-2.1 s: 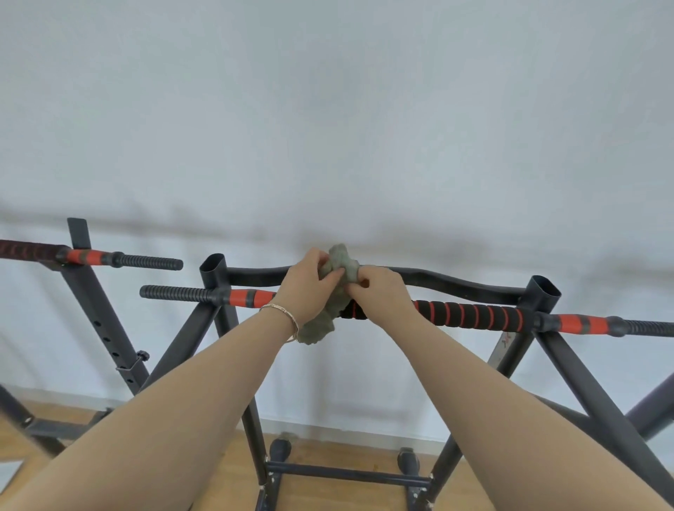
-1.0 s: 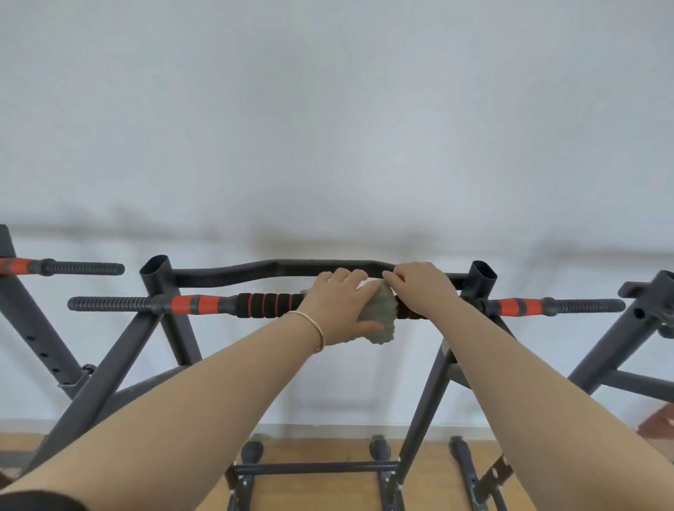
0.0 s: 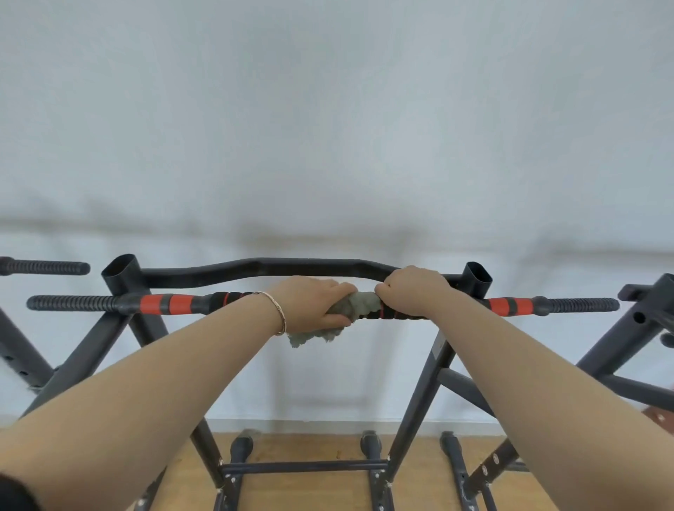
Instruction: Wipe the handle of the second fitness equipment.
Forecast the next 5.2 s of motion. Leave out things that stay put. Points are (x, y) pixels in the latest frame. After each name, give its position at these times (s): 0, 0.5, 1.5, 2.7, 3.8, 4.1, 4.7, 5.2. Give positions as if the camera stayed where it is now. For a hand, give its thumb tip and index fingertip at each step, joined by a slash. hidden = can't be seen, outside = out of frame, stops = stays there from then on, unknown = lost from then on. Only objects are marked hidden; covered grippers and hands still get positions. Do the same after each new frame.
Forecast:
grey-green cleaning cloth: (339, 314) (322, 324) (326, 327) (306, 326) (292, 321) (292, 317) (289, 313) (285, 315)
left hand: (350, 319)/(348, 302) (360, 296)/(320, 318) (345, 289)/(313, 314) (320, 284)/(288, 312) (301, 285)/(267, 314) (294, 281)/(266, 309) (282, 286)/(263, 302) (268, 290)/(256, 304)
right hand: (383, 284)/(395, 303) (399, 308)/(403, 313) (388, 288)/(398, 307) (378, 314)/(376, 315) (345, 298)/(376, 318) (334, 286)/(367, 305) (323, 286)/(349, 310) (319, 293)/(350, 313)

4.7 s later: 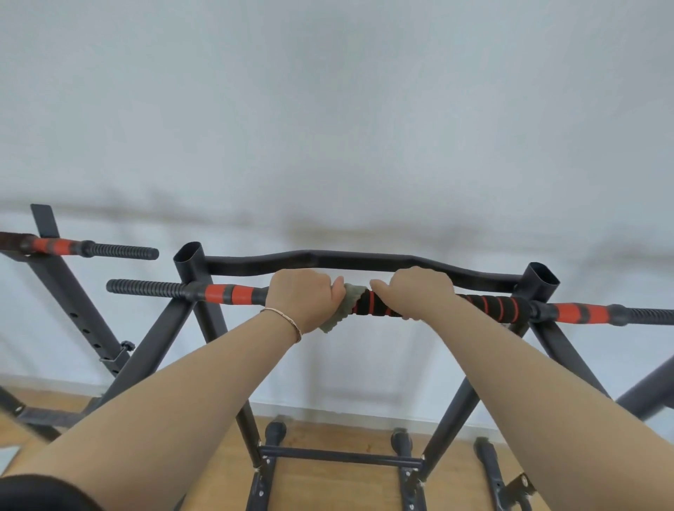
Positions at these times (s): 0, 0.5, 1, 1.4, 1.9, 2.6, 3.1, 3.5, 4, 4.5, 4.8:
grey-green cleaning cloth: (343, 306) (339, 307) (317, 303) (319, 304) (316, 286) (366, 322) (356, 320) (354, 312) (359, 313) stops
left hand: (338, 278)/(316, 293) (323, 282)/(311, 295) (293, 277)/(287, 291) (298, 291)/(294, 289) (303, 265)/(298, 257) (323, 270)/(318, 278) (296, 285)/(304, 272) (292, 296)/(293, 296) (281, 292)/(292, 285) (286, 288)/(282, 290) (275, 296)/(283, 292)
right hand: (376, 280)/(401, 305) (373, 287)/(403, 309) (378, 286)/(402, 311) (332, 278)/(350, 298) (348, 260)/(344, 256) (427, 276)/(412, 280) (329, 313)/(363, 302) (349, 277)/(360, 294) (363, 299)/(365, 303) (334, 296)/(343, 280) (338, 299)/(341, 289)

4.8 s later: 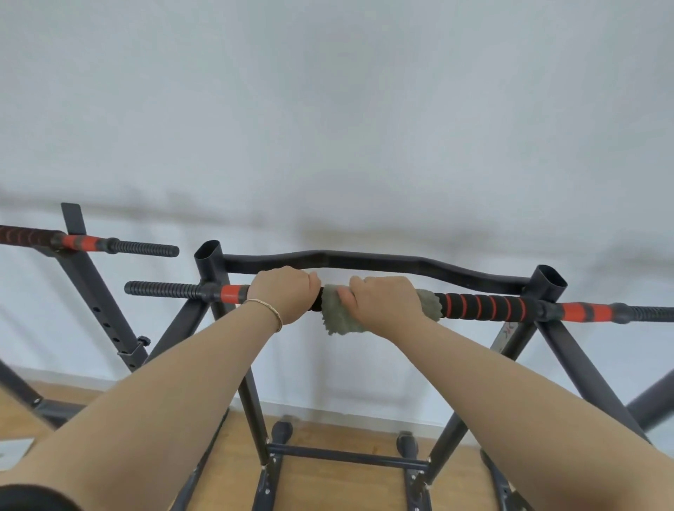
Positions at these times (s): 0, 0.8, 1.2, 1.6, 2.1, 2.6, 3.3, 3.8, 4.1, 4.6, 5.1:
grey-green cleaning cloth: (374, 310) (367, 309) (413, 276) (509, 277) (443, 294) (470, 319) (460, 324) (457, 313) (458, 320) (447, 304) (429, 313)
left hand: (290, 293)/(298, 290) (276, 298)/(283, 284) (287, 284)/(295, 270) (367, 282)/(378, 279) (368, 297)/(384, 292) (376, 299)/(387, 293) (372, 298)/(376, 290) (378, 278)/(359, 304) (355, 303)/(360, 294) (353, 294)/(356, 292) (369, 276)/(347, 307)
right hand: (350, 297)/(353, 288) (364, 283)/(370, 293) (437, 238)/(421, 259) (558, 241)/(516, 279) (445, 287)/(454, 294) (443, 281)/(453, 290) (434, 280)/(451, 301) (447, 316)/(445, 302) (433, 275)/(448, 296) (410, 301)/(425, 304) (412, 320)/(426, 309)

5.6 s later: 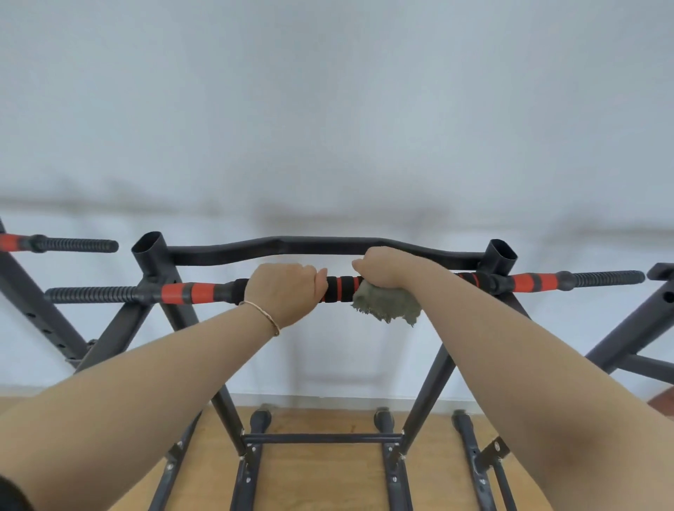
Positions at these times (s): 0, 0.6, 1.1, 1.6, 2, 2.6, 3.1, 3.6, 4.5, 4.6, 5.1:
grey-green cleaning cloth: (386, 300) (369, 295) (357, 291) (365, 295) (355, 299) (357, 289) (358, 295) (324, 301) (340, 304) (337, 304) (316, 313)
left hand: (311, 283)/(303, 282) (294, 280)/(303, 267) (307, 264)/(287, 295) (291, 283)/(291, 277) (275, 287)/(279, 279) (294, 270)/(282, 296) (275, 292)/(279, 286) (262, 292)/(272, 280) (268, 301)/(260, 305) (266, 301)/(271, 289) (250, 289)/(249, 299)
right hand: (362, 262)/(375, 278) (376, 274)/(383, 279) (369, 287)/(368, 276) (353, 266)/(360, 280) (353, 274)/(365, 280) (345, 289)/(357, 294) (340, 263)/(349, 274) (331, 288)/(337, 285) (322, 272)/(332, 288) (321, 271)/(331, 287) (315, 295)/(319, 288)

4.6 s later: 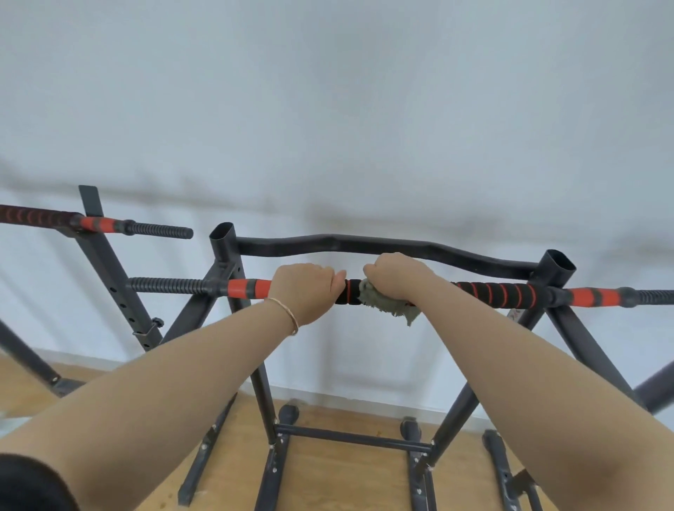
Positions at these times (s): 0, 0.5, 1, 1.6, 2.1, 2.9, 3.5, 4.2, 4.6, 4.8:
grey-green cleaning cloth: (388, 301) (369, 307) (378, 302) (360, 310) (348, 311) (343, 313) (322, 310) (328, 301) (301, 315) (310, 307)
black and red foam-grip barbell bar: (411, 293) (407, 294) (405, 296) (401, 293) (397, 297) (395, 297) stops
left hand: (322, 292)/(327, 282) (307, 281)/(306, 290) (310, 291)/(312, 280) (295, 293)/(301, 283) (288, 279)/(278, 304) (272, 295)/(283, 274) (270, 293)/(276, 285) (267, 287)/(273, 285) (261, 292)/(262, 292) (262, 291)/(261, 293)
right hand: (373, 269)/(382, 284) (368, 290)/(373, 284) (362, 271)/(368, 287) (352, 285)/(358, 284) (345, 300)/(348, 286) (343, 283)/(349, 281) (315, 282)/(323, 281) (329, 278)/(334, 278) (305, 288)/(319, 298) (315, 278)/(320, 287)

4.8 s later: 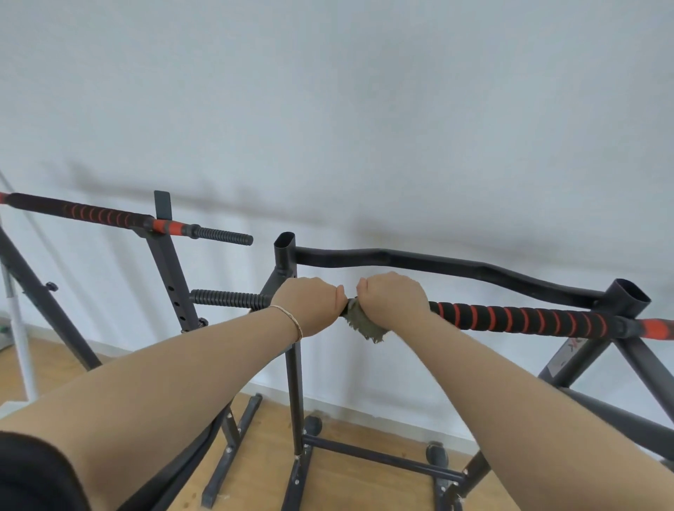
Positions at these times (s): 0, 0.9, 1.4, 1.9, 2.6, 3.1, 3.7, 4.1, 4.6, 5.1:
grey-green cleaning cloth: (365, 319) (383, 309) (362, 301) (352, 286) (370, 340) (366, 341) (358, 316) (349, 324) (336, 330) (321, 332)
black and red foam-grip barbell bar: (450, 315) (470, 325) (470, 325) (470, 325) (470, 325) (471, 335) (475, 332) (475, 332) (472, 320) (472, 322)
left hand: (321, 300)/(321, 302) (373, 294)/(369, 275) (347, 304)/(355, 276) (291, 269)/(311, 260) (357, 325)/(354, 297) (377, 307)/(353, 305) (354, 295)/(344, 280) (346, 286)/(341, 263) (375, 311)/(336, 319) (345, 310)/(314, 309)
right hand: (372, 290)/(377, 300) (413, 294)/(411, 299) (400, 280)/(383, 279) (406, 273)/(397, 271) (400, 293)/(398, 293) (399, 293)/(428, 320) (402, 268)/(400, 275) (393, 277)/(401, 289) (421, 322)/(423, 314) (385, 303)/(392, 308)

